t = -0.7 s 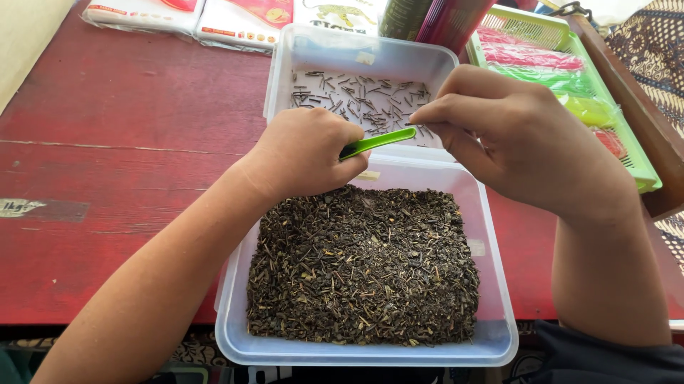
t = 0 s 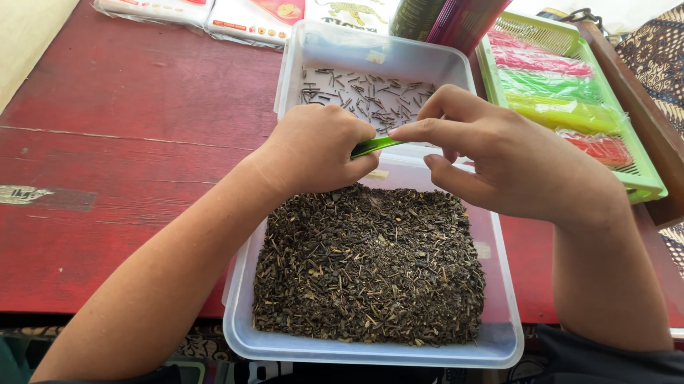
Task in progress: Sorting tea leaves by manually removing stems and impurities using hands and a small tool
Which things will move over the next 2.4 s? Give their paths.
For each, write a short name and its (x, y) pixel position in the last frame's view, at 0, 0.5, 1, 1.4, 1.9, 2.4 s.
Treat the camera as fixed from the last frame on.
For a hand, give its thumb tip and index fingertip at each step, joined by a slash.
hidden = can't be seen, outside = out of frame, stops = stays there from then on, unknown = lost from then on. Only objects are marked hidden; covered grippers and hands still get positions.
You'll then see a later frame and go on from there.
small green plastic scoop tool: (379, 143) (365, 153) (386, 148) (404, 144) (376, 146) (388, 140)
right hand: (428, 162)/(389, 135) (406, 176)/(372, 155) (395, 175)/(360, 157) (388, 182)/(364, 155) (381, 192)/(367, 183) (361, 250)/(326, 239)

